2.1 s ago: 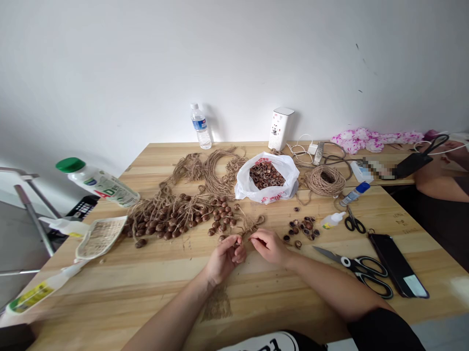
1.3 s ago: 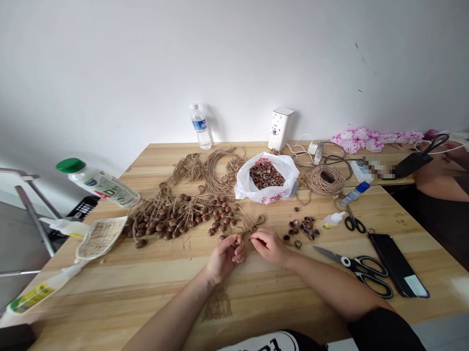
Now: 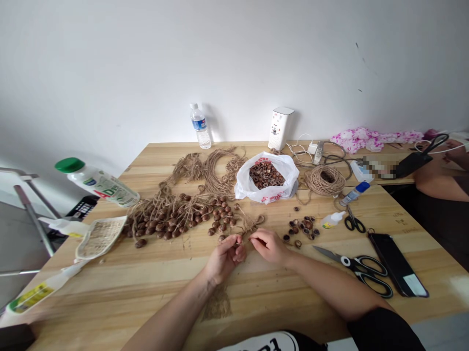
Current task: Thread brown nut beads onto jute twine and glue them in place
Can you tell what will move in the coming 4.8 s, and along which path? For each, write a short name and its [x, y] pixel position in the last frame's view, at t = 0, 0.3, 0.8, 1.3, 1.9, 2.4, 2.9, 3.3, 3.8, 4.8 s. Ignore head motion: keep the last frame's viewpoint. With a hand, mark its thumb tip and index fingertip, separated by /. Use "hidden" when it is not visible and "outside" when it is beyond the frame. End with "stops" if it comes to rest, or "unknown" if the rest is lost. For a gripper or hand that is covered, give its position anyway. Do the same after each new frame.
round brown nut bead: [239, 239] [239, 239] [239, 238] [240, 238] [244, 242] [243, 246] [248, 247] [248, 245] [255, 238] hidden
left hand: [238, 236]/[239, 243] [238, 236]/[239, 243] [238, 235]/[240, 241] [235, 231]/[244, 238] [233, 229]/[249, 233] [239, 235]/[252, 231] [243, 244]/[250, 232] [243, 241]/[251, 233] [242, 237]/[252, 234] [252, 260]/[251, 259]
right hand: [252, 239]/[248, 243] [252, 239]/[248, 243] [253, 239]/[249, 243] [253, 239]/[249, 243] [253, 239]/[250, 243] [248, 253]/[247, 238] [249, 254]/[248, 247] [249, 252]/[248, 246] [253, 242]/[254, 237] [238, 277]/[230, 253]

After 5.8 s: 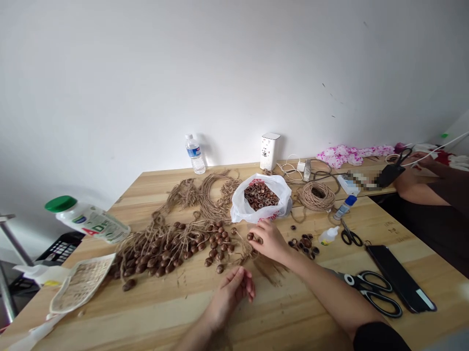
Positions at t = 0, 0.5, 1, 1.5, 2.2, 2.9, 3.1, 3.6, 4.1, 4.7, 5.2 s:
round brown nut bead: [251, 236] [245, 269] [247, 267] [248, 269] [251, 241] stops
left hand: [245, 268]/[251, 277] [247, 275]/[245, 267] [246, 276]/[246, 262] [247, 276]/[247, 265] [245, 268]/[246, 275] [246, 269]/[246, 276] [247, 269]/[246, 277] [246, 269]/[246, 277] [246, 267]/[246, 276] [242, 263]/[242, 277] [243, 263]/[242, 277]
right hand: [252, 241]/[251, 237] [250, 268]/[241, 263] [251, 270]/[246, 263] [251, 271]/[247, 266] [252, 239]/[252, 240] [288, 247]/[283, 247] [286, 245]/[281, 245] [287, 247]/[281, 245] stops

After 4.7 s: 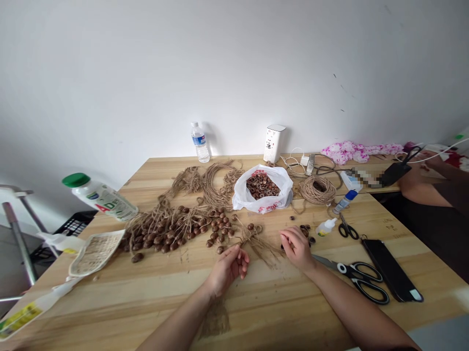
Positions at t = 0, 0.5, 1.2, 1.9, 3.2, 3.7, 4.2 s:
right hand: [284, 237]/[278, 235] [285, 237]/[279, 234] [286, 236]/[280, 234] [286, 238]/[279, 235] [288, 230]/[287, 221] [313, 221]/[306, 218] [269, 218]/[264, 219]

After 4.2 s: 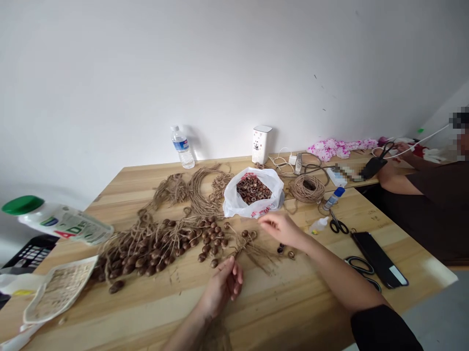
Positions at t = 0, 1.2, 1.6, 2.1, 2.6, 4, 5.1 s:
small white glue bottle with yellow label: [319, 225] [319, 225] [319, 225] [319, 225] [319, 225] [319, 225] [257, 263]
left hand: [234, 257]/[235, 273] [256, 289]/[261, 265] [256, 289]/[261, 268] [254, 289]/[260, 277] [250, 283]/[255, 282] [246, 271]/[250, 261] [238, 264]/[246, 260]
right hand: [262, 224]/[258, 225] [264, 259]/[259, 263] [266, 259]/[264, 268] [272, 251]/[269, 260] [290, 233]/[283, 234] [343, 217]/[348, 206] [258, 274]/[251, 259]

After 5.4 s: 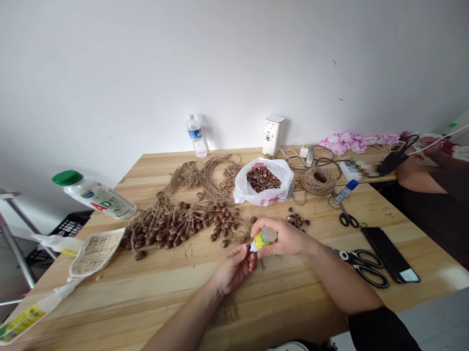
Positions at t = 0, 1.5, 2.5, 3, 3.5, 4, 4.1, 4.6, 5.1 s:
small white glue bottle with yellow label: [262, 239] [262, 224] [267, 218] [262, 226] [262, 224] [268, 218] [264, 223] stops
left hand: [248, 247]/[251, 253] [248, 245]/[253, 247] [248, 246]/[256, 244] [248, 247]/[253, 247] stops
right hand: [257, 257]/[254, 236] [257, 221]/[265, 219] [263, 212]/[271, 213] [254, 223]/[264, 221] [255, 220]/[265, 220] [264, 210]/[272, 212] [258, 217]/[267, 217] [256, 220]/[265, 219] [258, 215]/[266, 218]

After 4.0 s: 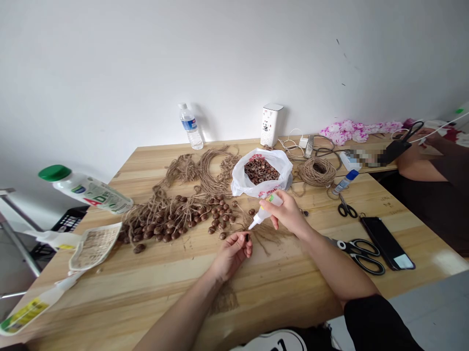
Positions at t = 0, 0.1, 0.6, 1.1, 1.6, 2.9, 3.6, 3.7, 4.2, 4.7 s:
small white glue bottle with yellow label: [265, 210] [261, 215] [260, 217] [260, 216] [272, 202] [267, 213] [261, 221] stops
dark hollow nut cap: [247, 237] [247, 238] [247, 238] [246, 238] hidden hidden [253, 250] stops
left hand: [246, 238]/[250, 237] [246, 237]/[249, 237] [246, 238]/[249, 236] [245, 238]/[248, 236] [251, 242]/[253, 241] [250, 249]/[249, 253] [242, 245]/[244, 237] [242, 245]/[245, 238] [243, 245]/[246, 240] unknown
right hand: [261, 202]/[270, 204] [255, 210]/[264, 209] [253, 213]/[263, 211] [255, 207]/[264, 210] [269, 193]/[278, 198] [270, 211]/[266, 200] [260, 226]/[257, 215] [260, 226]/[257, 216] [259, 228]/[256, 219] [258, 222]/[258, 217]

